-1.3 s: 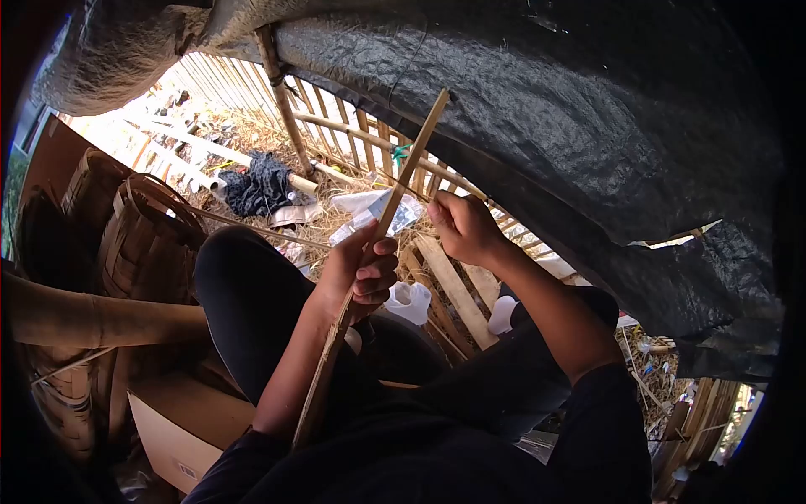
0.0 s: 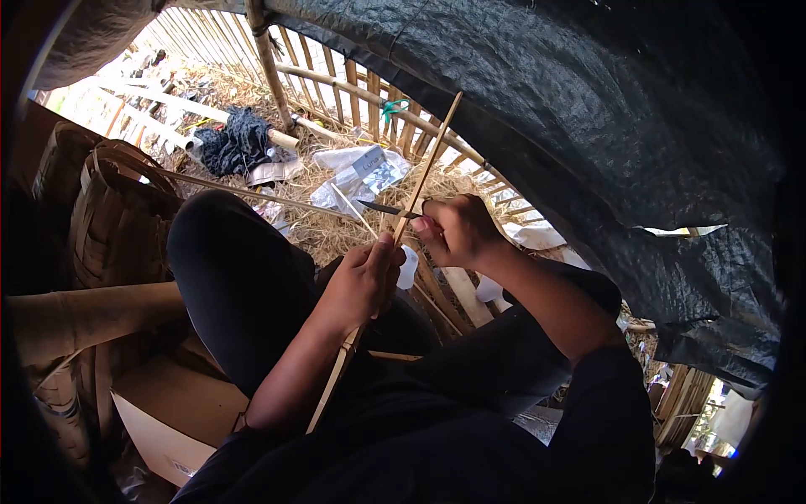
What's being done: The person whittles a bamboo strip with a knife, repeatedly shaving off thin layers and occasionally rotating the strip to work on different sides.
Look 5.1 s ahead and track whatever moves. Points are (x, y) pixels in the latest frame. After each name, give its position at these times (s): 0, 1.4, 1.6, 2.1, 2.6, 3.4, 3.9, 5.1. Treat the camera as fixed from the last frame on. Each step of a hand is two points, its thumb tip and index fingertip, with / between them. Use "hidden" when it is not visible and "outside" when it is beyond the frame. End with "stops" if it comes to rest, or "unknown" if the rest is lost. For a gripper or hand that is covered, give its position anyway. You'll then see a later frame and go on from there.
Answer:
long flat bamboo strip: (393, 239) (385, 226) (381, 229) (396, 232) (381, 233) stops
pink-handled knife: (411, 215) (438, 166) (412, 197) (428, 193) (421, 163) (413, 171) (416, 163) (421, 166)
left hand: (390, 229)/(402, 264) (376, 222)/(387, 263) (374, 224)/(381, 264) (384, 234)/(395, 277) (371, 227)/(371, 271) (370, 235)/(372, 277) (367, 239)/(373, 279) (367, 244)/(371, 284)
right hand: (413, 222)/(436, 226) (443, 156)/(453, 185) (423, 183)/(437, 208) (440, 178)/(451, 207) (422, 159)/(436, 186) (425, 158)/(439, 185) (426, 153)/(441, 179) (432, 156)/(447, 180)

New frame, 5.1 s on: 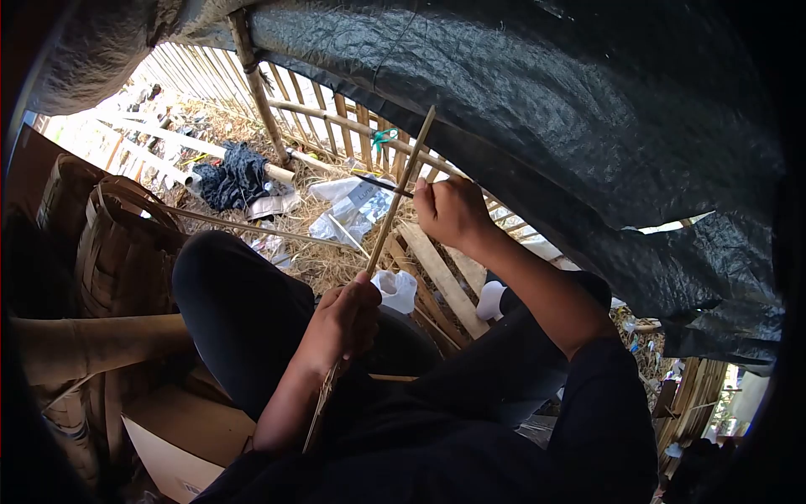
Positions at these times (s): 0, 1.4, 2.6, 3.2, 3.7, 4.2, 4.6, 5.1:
long flat bamboo strip: (374, 258) (374, 263) (389, 263) (386, 268) (399, 285) (389, 274) (387, 278) (389, 270)
pink-handled knife: (408, 194) (404, 197) (484, 127) (463, 159) (464, 143) (453, 142) (439, 154) (438, 151)
left hand: (362, 270)/(367, 306) (364, 268)/(364, 308) (370, 278)/(370, 324) (368, 276)/(379, 321) (385, 291)/(385, 331) (371, 283)/(370, 325) (374, 283)/(368, 326) (369, 279)/(371, 319)
right hand: (417, 184)/(434, 205) (417, 185)/(434, 206) (496, 120)/(499, 144) (469, 162)/(468, 170) (467, 135)/(479, 166) (456, 140)/(470, 176) (441, 153)/(469, 191) (437, 154)/(463, 192)

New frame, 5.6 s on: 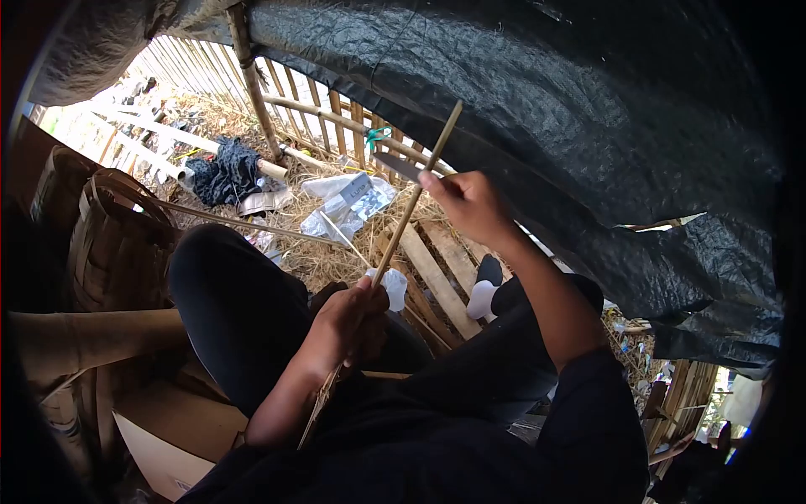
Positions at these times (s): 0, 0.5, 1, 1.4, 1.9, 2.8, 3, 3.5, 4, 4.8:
long flat bamboo strip: (384, 262) (373, 256) (379, 253) (377, 252) (371, 251) (368, 258) (373, 257) (375, 255) (370, 257) (369, 258)
pink-handled knife: (419, 176) (391, 193) (400, 186) (394, 197) (380, 216) (376, 223) (386, 206) (413, 174) (393, 197) (383, 208)
left hand: (364, 272)/(364, 314) (355, 266)/(353, 307) (362, 264)/(360, 306) (357, 262)/(356, 304) (351, 259)/(367, 293) (351, 262)/(367, 291) (357, 262)/(373, 291) (355, 259)/(372, 287) stops
right hand: (421, 175)/(450, 211) (396, 194)/(430, 226) (405, 192)/(436, 225) (403, 192)/(435, 224) (382, 214)/(408, 245) (387, 216)/(419, 246) (390, 209)/(424, 240) (416, 174)/(439, 213) (399, 196)/(430, 229) (388, 209)/(420, 243)

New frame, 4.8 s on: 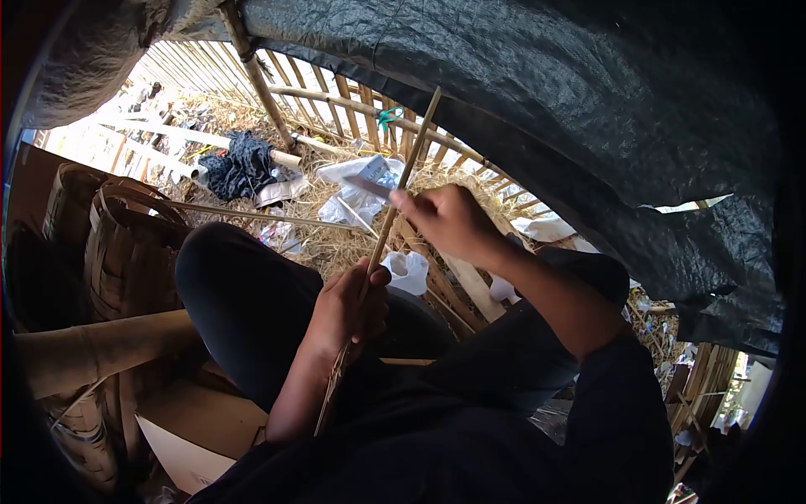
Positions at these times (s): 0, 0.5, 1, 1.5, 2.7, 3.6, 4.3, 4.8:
long flat bamboo strip: (378, 249) (379, 252) (378, 251) (384, 251) (409, 243) (395, 245) (391, 235) (390, 233)
pink-handled knife: (390, 195) (379, 226) (366, 248) (382, 228) (464, 122) (442, 116) (434, 123) (421, 146)
left hand: (360, 253)/(377, 279) (361, 254)/(378, 279) (363, 251)/(381, 277) (369, 250)/(387, 276) (381, 263)/(401, 293) (373, 261)/(391, 290) (364, 259)/(376, 284) (363, 260)/(373, 285)
right hand: (395, 197)/(432, 230) (384, 226)/(423, 255) (367, 244)/(402, 275) (387, 227)/(420, 258) (466, 122)/(480, 153) (441, 115)/(470, 159) (439, 121)/(465, 168) (424, 142)/(449, 184)

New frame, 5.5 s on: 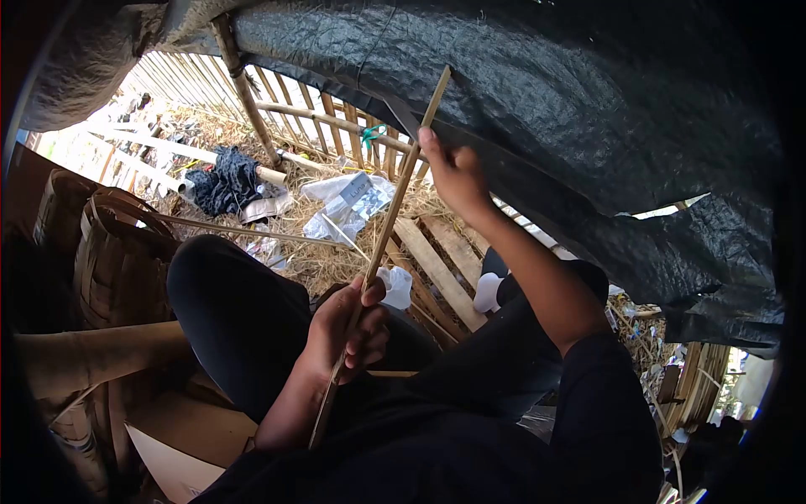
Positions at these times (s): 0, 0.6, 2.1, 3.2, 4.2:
pink-handled knife: (419, 135) (393, 173) (404, 158) (403, 164) (393, 189)
right hand: (414, 138)/(434, 189) (397, 169)/(419, 212) (408, 154)/(426, 201) (403, 160)/(438, 203) (398, 184)/(436, 224)

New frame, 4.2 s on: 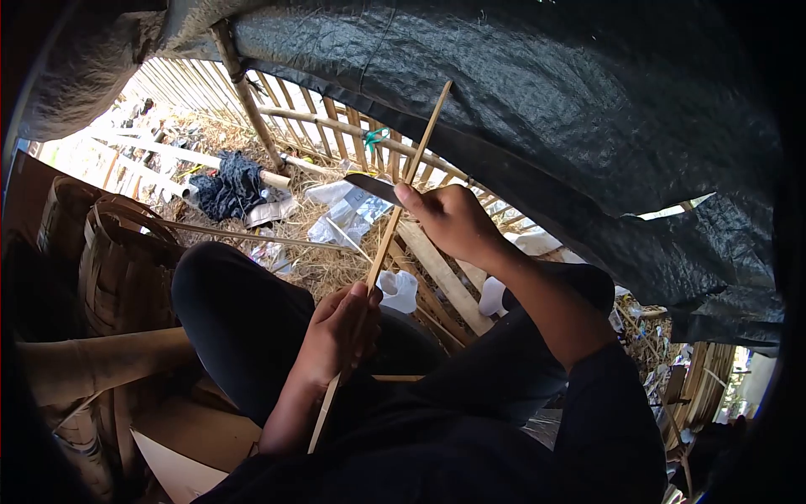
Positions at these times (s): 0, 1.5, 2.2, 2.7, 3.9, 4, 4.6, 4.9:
pink-handled knife: (395, 195) (449, 150) (443, 146) (411, 195) (416, 209) (446, 167) (444, 153) (433, 177)
left hand: (358, 277)/(376, 305) (372, 266)/(396, 282) (357, 271)/(386, 289) (354, 270)/(379, 288) (355, 272)/(380, 290) (359, 274)/(381, 291) (364, 275)/(385, 294) (362, 273)/(387, 294)
right hand: (400, 190)/(439, 231) (451, 155)/(460, 168) (440, 148)/(454, 169) (413, 198)/(429, 220) (428, 213)/(432, 224) (453, 170)/(457, 180) (439, 163)/(445, 173) (426, 220)/(425, 188)

